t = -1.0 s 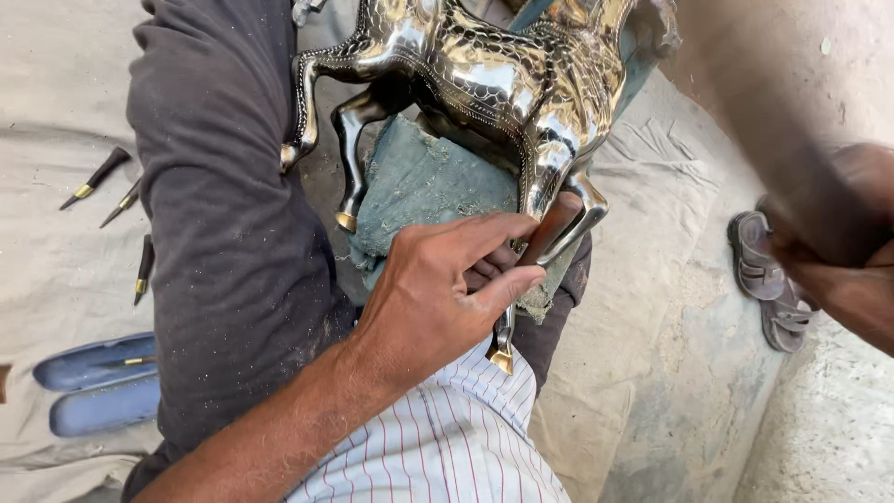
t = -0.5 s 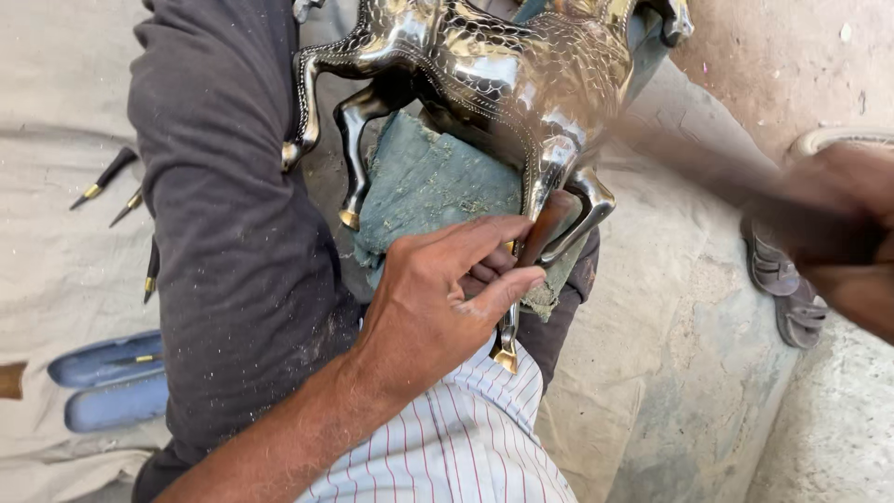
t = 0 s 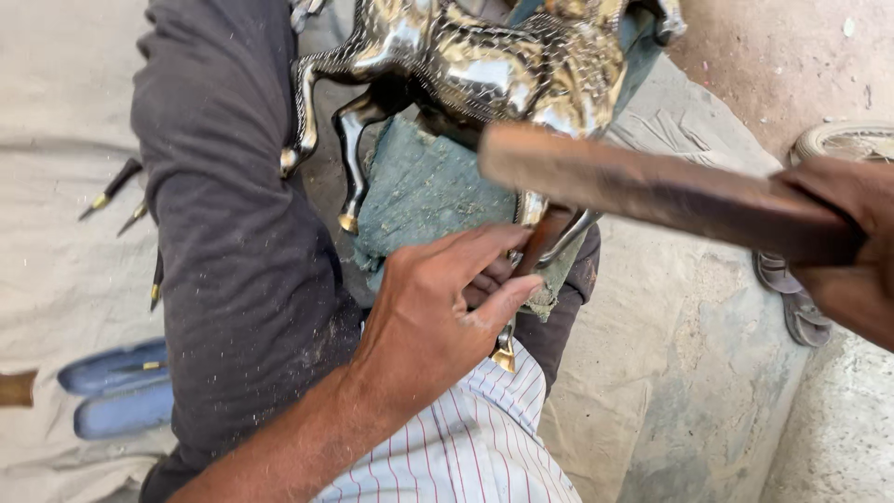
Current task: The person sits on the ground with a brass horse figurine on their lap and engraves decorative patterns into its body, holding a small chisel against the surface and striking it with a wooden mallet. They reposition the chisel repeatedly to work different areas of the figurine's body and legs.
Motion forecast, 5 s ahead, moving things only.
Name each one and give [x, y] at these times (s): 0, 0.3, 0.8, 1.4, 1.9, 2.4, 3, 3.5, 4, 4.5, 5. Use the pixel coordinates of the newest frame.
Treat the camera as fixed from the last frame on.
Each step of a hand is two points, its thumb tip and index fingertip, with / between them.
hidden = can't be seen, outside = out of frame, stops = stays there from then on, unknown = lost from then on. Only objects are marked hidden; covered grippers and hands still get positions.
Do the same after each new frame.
brass horse figurine: [482, 73] [482, 73] [482, 73] [482, 73] [482, 73] [488, 75] [481, 70] [516, 127] [497, 131] [525, 144] [508, 147]
small brown-handled chisel: [542, 240] [525, 230] [540, 240] [542, 263] [554, 285] outside outside outside outside [498, 3] [592, 118]
wooden stick mallet: [670, 193] [662, 162] [720, 140] [861, 260] [696, 237] [542, 368] [546, 364] [551, 359] hidden hidden hidden
left hand: [534, 286]/[530, 230] [526, 288]/[518, 237] [534, 299]/[529, 245] [537, 312]/[528, 254] [550, 319]/[555, 263] outside outside/[330, 2] outside [447, 10]/outside [469, 32]/[452, 25] [595, 170]/[597, 132]
right hand: [754, 241]/[743, 195] [778, 243]/[756, 194] [765, 246]/[774, 215] [797, 249]/[804, 217] [777, 325]/[797, 297] [536, 373]/[566, 325] [475, 313]/[481, 250] [452, 415]/[455, 332] [559, 375]/[570, 352] [536, 337]/[540, 322] [527, 251]/[520, 237]

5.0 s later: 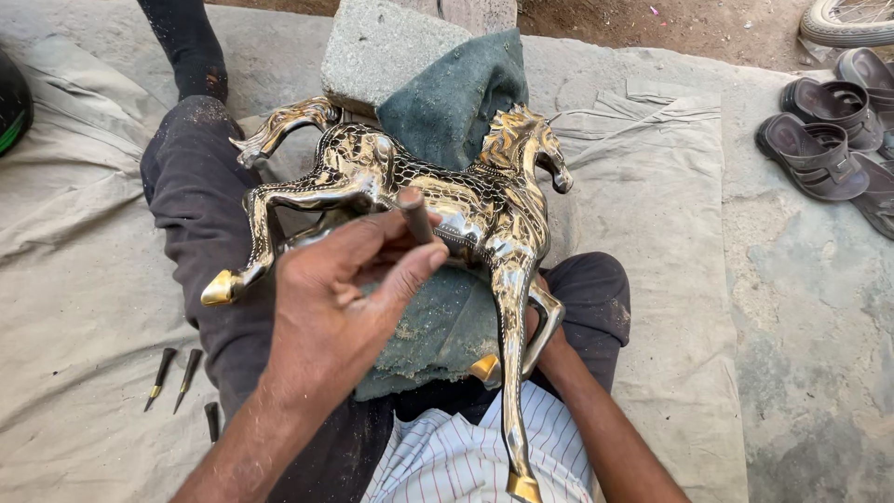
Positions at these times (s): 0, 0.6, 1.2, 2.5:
brass horse figurine: [450, 207] [436, 213] [436, 203] [408, 226]
small brown-handled chisel: [416, 218] [376, 213] [432, 262] [510, 299]
left hand: [437, 260]/[431, 223] [400, 240]/[387, 218] [413, 264]/[402, 243] [506, 353]/[514, 284]
right hand: [507, 291]/[499, 279] [490, 269]/[483, 260] [489, 262]/[485, 251] [656, 353]/[681, 318]

